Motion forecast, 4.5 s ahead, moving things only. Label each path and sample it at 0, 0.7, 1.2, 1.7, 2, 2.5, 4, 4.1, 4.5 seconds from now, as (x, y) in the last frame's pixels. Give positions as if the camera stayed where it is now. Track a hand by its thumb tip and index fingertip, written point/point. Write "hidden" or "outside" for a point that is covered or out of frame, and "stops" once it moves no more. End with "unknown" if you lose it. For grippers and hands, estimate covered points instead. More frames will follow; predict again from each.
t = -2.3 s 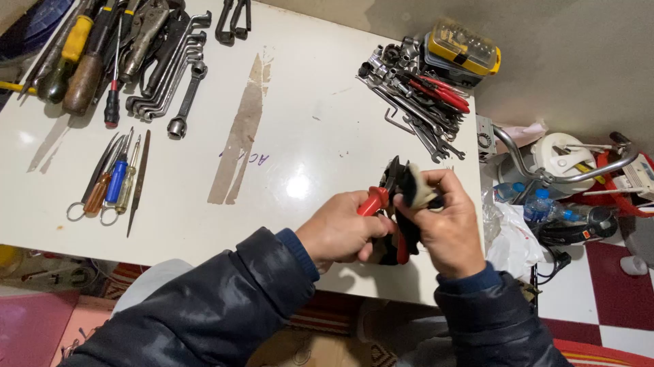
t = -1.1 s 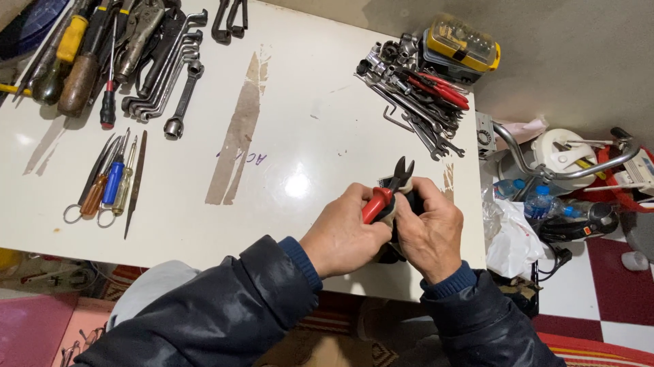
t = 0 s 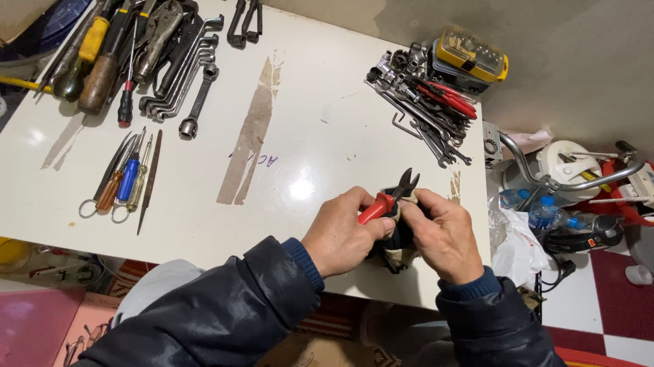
red-handled cutting pliers: (391, 204) (377, 190) (389, 194) (397, 200) (396, 201) (382, 189) (388, 197) (389, 197) (397, 195)
beige and black striped rag: (400, 232) (407, 220) (400, 223) (400, 234) (399, 236) (399, 228) (398, 207) (400, 208) (400, 217)
left hand: (387, 221)/(373, 208) (375, 199)/(367, 201) (383, 202)/(375, 203) (390, 212)/(382, 209) (388, 212)/(380, 211) (377, 198)/(368, 199) (382, 201)/(378, 222) (384, 202)/(378, 221) (389, 200)/(378, 222)
right hand: (403, 207)/(399, 210) (441, 186)/(440, 195) (407, 188)/(410, 185) (406, 197)/(411, 205) (408, 200)/(414, 210) (411, 193)/(411, 195) (404, 202)/(402, 198) (407, 201)/(411, 206) (412, 199)/(400, 195)

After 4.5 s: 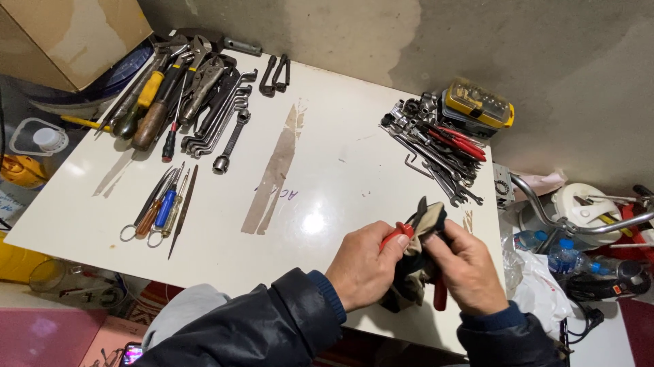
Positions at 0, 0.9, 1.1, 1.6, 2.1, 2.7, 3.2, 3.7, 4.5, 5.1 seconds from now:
red-handled cutting pliers: (411, 231) (404, 230) (402, 226) (397, 215) (394, 216) (395, 212) (399, 207) (402, 221) (406, 228) (407, 231)
beige and black striped rag: (414, 253) (406, 259) (402, 254) (396, 246) (399, 247) (400, 246) (405, 240) (404, 248) (405, 264) (404, 261)
left hand: (403, 235)/(393, 256) (400, 233)/(389, 254) (396, 229)/(386, 248) (387, 218)/(383, 236) (386, 219)/(381, 230) (385, 215)/(380, 228) (392, 211)/(388, 224) (392, 223)/(389, 239) (396, 228)/(390, 244) (399, 233)/(394, 248)
right hand: (425, 236)/(414, 232) (419, 236)/(429, 250) (415, 232)/(420, 248) (398, 231)/(416, 203) (432, 217)/(431, 210) (417, 222)/(425, 209) (415, 221)/(424, 201) (410, 225)/(412, 224) (416, 233)/(421, 235) (416, 239)/(426, 231)

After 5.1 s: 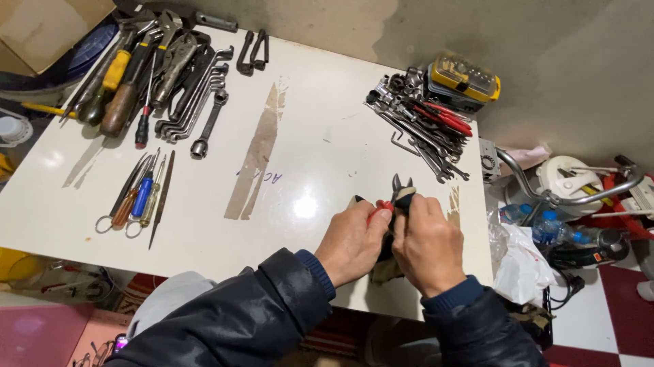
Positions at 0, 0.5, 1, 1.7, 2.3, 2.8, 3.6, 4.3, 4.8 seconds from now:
red-handled cutting pliers: (392, 208) (403, 203) (393, 205) (372, 171) (386, 174) (362, 187) (385, 184) (395, 205) (394, 209)
beige and black striped rag: (390, 239) (409, 235) (391, 240) (420, 205) (389, 236) (380, 230) (416, 208) (396, 228) (392, 235)
left hand: (384, 211)/(380, 227) (393, 205)/(386, 219) (385, 207)/(377, 222) (356, 175)/(353, 194) (372, 187)/(352, 173) (381, 194)/(376, 216) (367, 178)/(382, 201) (381, 201)/(386, 233) (391, 205)/(386, 239)
right hand: (402, 216)/(412, 208) (424, 208)/(417, 209) (404, 211)/(408, 217) (481, 186)/(469, 181) (403, 209)/(405, 208) (382, 223)/(388, 202) (452, 182)/(434, 177) (404, 207)/(410, 199) (407, 215)/(412, 204)

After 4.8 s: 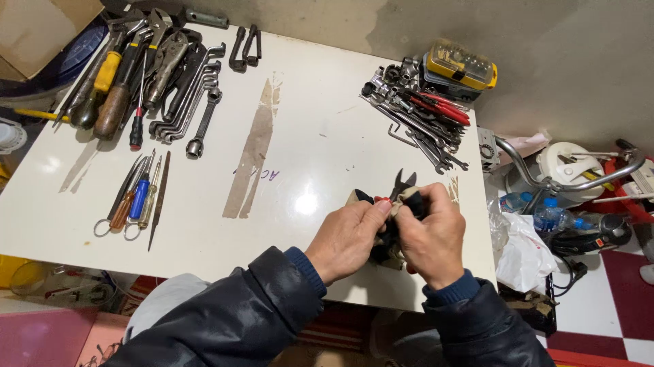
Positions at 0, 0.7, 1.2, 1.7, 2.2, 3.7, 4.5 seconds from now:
red-handled cutting pliers: (391, 203) (380, 194) (384, 198) (383, 197) (373, 183) (384, 187) (384, 187)
beige and black striped rag: (390, 228) (383, 232) (385, 224) (385, 229) (416, 204) (394, 217) (380, 247)
left hand: (388, 199)/(385, 233) (371, 189)/(375, 223) (376, 191)/(378, 225) (376, 191)/(379, 226) (355, 176)/(363, 211) (374, 183)/(381, 215) (369, 182)/(375, 216)
right hand: (405, 208)/(410, 197) (388, 205)/(394, 193) (383, 204)/(415, 185) (403, 195)/(402, 197) (466, 176)/(467, 172) (393, 206)/(417, 190) (389, 201)/(403, 195)

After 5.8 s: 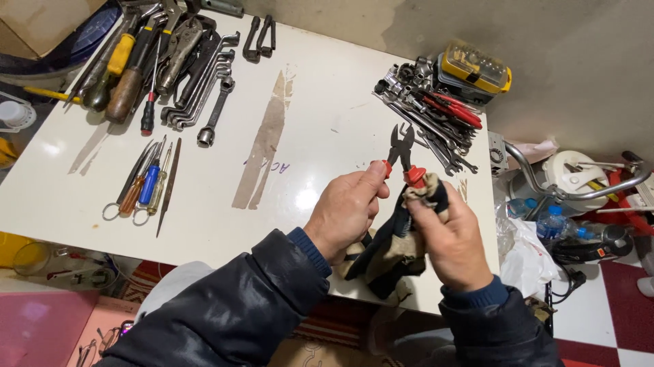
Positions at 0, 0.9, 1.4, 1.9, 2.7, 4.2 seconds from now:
red-handled cutting pliers: (400, 171) (376, 157) (382, 147) (400, 167) (387, 162) (361, 162)
beige and black striped rag: (399, 236) (394, 243) (405, 234) (409, 226) (398, 225) (429, 196)
left hand: (377, 162)/(387, 196) (352, 147)/(370, 177) (355, 144)/(372, 177) (376, 162)/(387, 199) (368, 153)/(380, 186) (377, 157)/(387, 166)
right hand: (408, 206)/(410, 193) (414, 190)/(425, 188) (438, 180)/(421, 182) (431, 171)/(419, 180) (411, 189)/(408, 183) (467, 179)/(459, 162)

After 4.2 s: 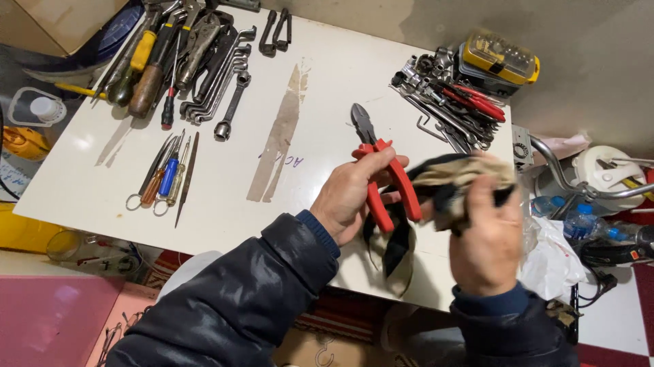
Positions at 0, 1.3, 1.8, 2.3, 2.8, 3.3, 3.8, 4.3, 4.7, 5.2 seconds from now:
red-handled cutting pliers: (375, 155) (408, 166) (409, 163) (411, 163) (422, 172) (417, 165) (403, 151) (394, 163) (382, 155) (396, 177)
beige and black striped rag: (445, 191) (428, 214) (423, 218) (422, 221) (429, 225) (418, 226) (418, 240) (396, 239) (399, 238) (476, 185)
left hand: (391, 150)/(402, 159) (428, 151)/(438, 197) (428, 151)/(438, 172) (422, 164)/(424, 177) (428, 175)/(423, 187) (424, 158)/(430, 170) (402, 143)/(415, 155) (419, 160)/(409, 176) (393, 143)/(413, 155) (422, 199)/(424, 190)
right hand: (486, 174)/(478, 156) (429, 185)/(432, 183) (414, 194)/(427, 174) (439, 174)/(437, 181) (451, 170)/(447, 173) (436, 180)/(434, 175) (434, 179)/(417, 198) (404, 217)/(416, 183) (398, 225)/(397, 199) (522, 160)/(516, 161)

